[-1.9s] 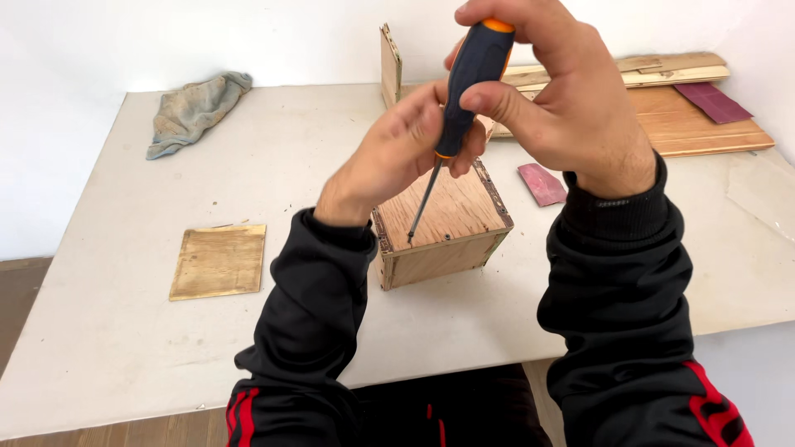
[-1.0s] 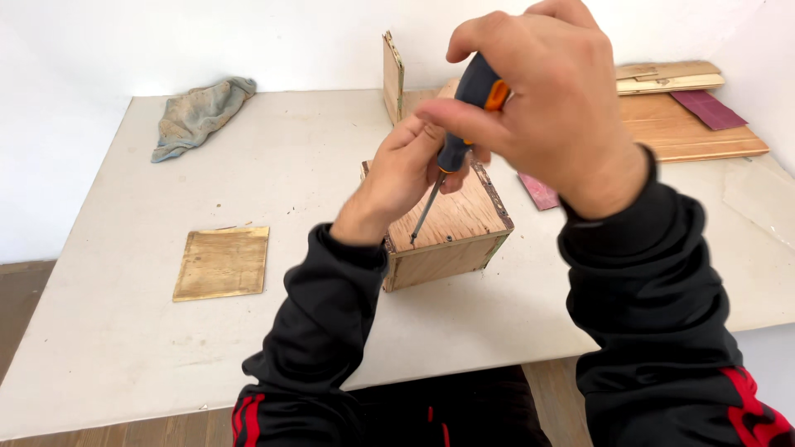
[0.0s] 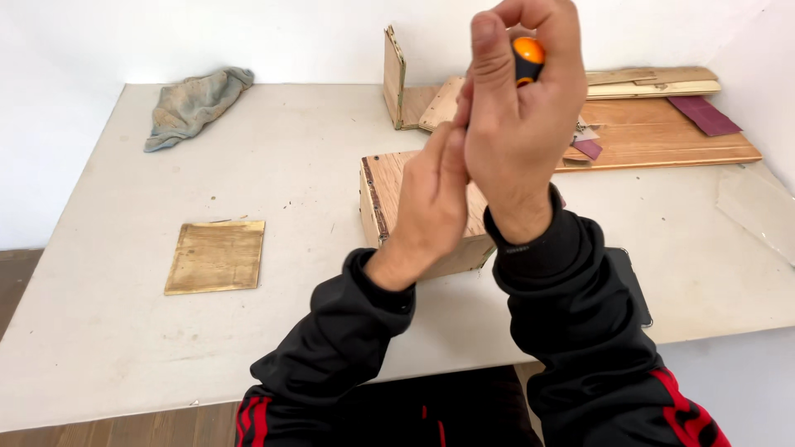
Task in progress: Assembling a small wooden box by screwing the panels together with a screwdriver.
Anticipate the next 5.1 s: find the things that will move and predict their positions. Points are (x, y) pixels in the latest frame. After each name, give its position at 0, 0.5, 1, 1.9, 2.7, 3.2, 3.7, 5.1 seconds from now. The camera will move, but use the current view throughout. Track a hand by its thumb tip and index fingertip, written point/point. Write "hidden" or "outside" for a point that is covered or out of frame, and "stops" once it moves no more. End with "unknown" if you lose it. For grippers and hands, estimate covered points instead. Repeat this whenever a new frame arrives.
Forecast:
black and orange screwdriver: (509, 87) (458, 145) (487, 145) (433, 139) (420, 125) (414, 136) (417, 131) (414, 142)
small black screw: (414, 240) (415, 239) hidden hidden (382, 237) (375, 232) (370, 230) (364, 231)
left hand: (455, 138)/(464, 118) (437, 117)/(470, 167) (459, 142)/(478, 177) (414, 138)/(443, 176) (390, 143)/(430, 149) (387, 174)/(408, 188) (375, 183)/(391, 214) (373, 184)/(389, 216)
right hand: (482, 23)/(485, 38) (478, 10)/(438, 24) (508, 68)/(475, 95) (428, 50)/(373, 42) (421, 8)/(444, 52) outside/(420, 71) outside/(441, 38) outside/(446, 60)

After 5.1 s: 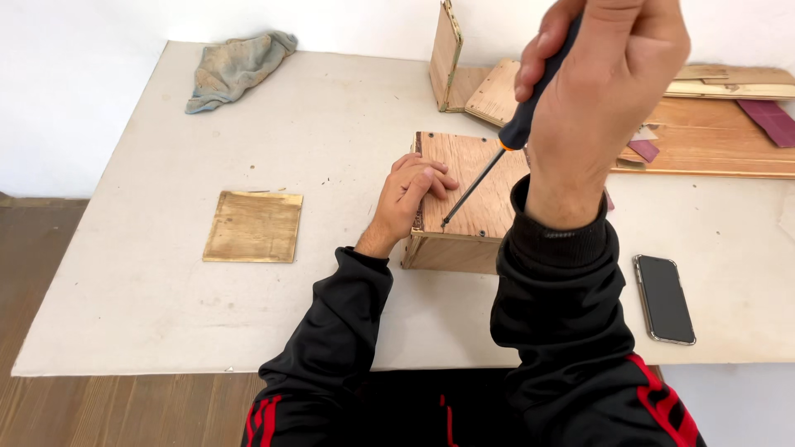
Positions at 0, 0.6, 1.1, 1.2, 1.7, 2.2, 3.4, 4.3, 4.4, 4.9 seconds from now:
black and orange screwdriver: (515, 130) (497, 126) (494, 136) (487, 137) (511, 137) (503, 142) (528, 145) (500, 141) (501, 139) (502, 157)
right hand: outside/(568, 37) outside/(535, 20) outside/(568, 61) outside/(529, 32) outside/(596, 56) (601, 22)/(565, 76) outside/(581, 11) outside/(559, 59) outside/(543, 37) (608, 38)/(578, 104)

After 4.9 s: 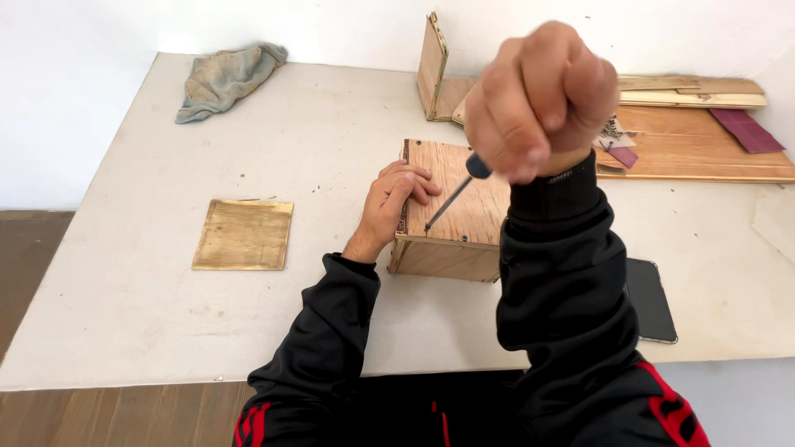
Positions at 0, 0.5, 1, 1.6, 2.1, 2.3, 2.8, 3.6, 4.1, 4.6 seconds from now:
black and orange screwdriver: (481, 163) (485, 148) (494, 164) (487, 155) (466, 162) (475, 158) (477, 142) (461, 157) (476, 151) (456, 152)
right hand: (571, 54)/(549, 114) (561, 33)/(543, 82) (581, 43)/(551, 69) (578, 26)/(541, 42) (563, 65)/(514, 89) (538, 38)/(524, 57) (563, 30)/(534, 49) (497, 30)/(494, 66) (548, 24)/(524, 55) (502, 44)/(491, 62)

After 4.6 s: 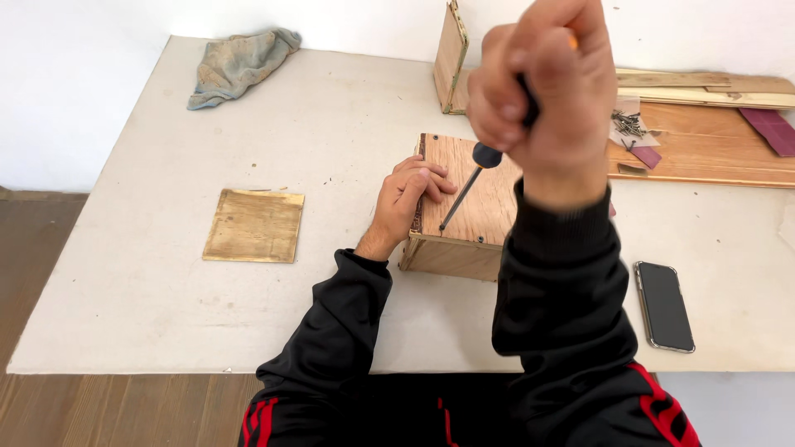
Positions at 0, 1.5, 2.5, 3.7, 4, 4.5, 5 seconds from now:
black and orange screwdriver: (488, 153) (505, 153) (504, 147) (514, 161) (494, 158) (502, 161) (501, 157)
right hand: (552, 36)/(532, 56) (586, 41)/(563, 80) (609, 22)/(571, 24) (645, 30)/(579, 65) (599, 41)/(549, 101) (581, 44)/(556, 94) (586, 33)/(535, 84)

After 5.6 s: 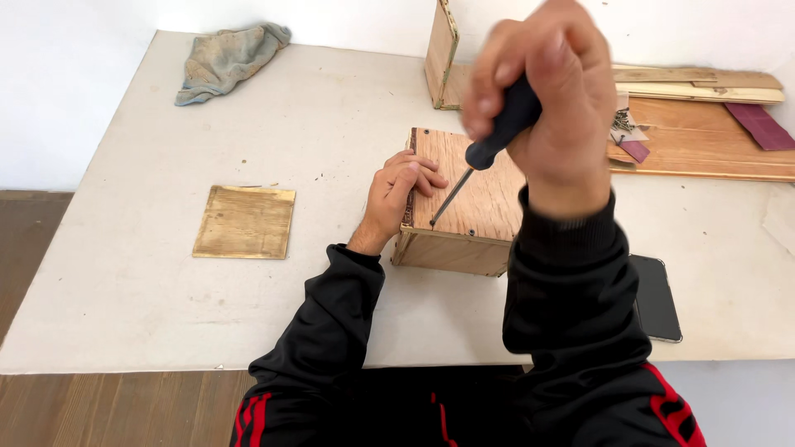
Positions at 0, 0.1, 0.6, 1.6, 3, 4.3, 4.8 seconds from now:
black and orange screwdriver: (483, 151) (485, 152) (486, 162) (517, 308) (467, 304) stops
left hand: (412, 162)/(427, 199) (412, 162)/(427, 198) (414, 164)/(428, 201) (442, 300)/(444, 285) (413, 307)/(413, 302) (393, 256)/(387, 224) (405, 263)/(406, 187)
right hand: (554, 33)/(526, 77) (563, 41)/(532, 81) (503, 90)/(502, 71) (584, 288)/(576, 288) (508, 295)/(510, 294) (534, 246)/(548, 213) (511, 238)/(523, 186)

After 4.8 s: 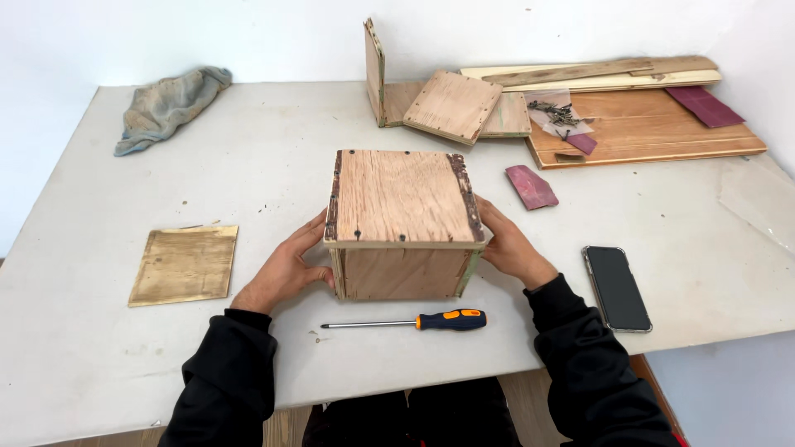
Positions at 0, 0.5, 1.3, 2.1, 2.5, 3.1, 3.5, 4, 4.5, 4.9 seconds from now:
small plywood box: (404, 223) (404, 210) (416, 206) (412, 203) (410, 203) (406, 202) (404, 210) (401, 209) (398, 231) (407, 225)
small black screw: (358, 233) hidden hidden hidden hidden hidden hidden hidden hidden (354, 187)
left hand: (345, 289)/(339, 211) (319, 248)/(332, 197) (326, 240)/(339, 193) (373, 244)/(338, 193) (362, 243)/(337, 192) (348, 242)/(331, 200) (316, 214)/(332, 205) (314, 223)/(341, 224) (295, 229)/(340, 207) (348, 257)/(347, 209)
right hand: (455, 250)/(460, 196) (463, 234)/(459, 204) (496, 187)/(460, 181) (497, 186)/(471, 185) (486, 196)/(465, 193) (478, 189)/(466, 180) (482, 195)/(472, 177) (484, 197)/(477, 165) (490, 216)/(479, 165) (497, 205)/(481, 172)

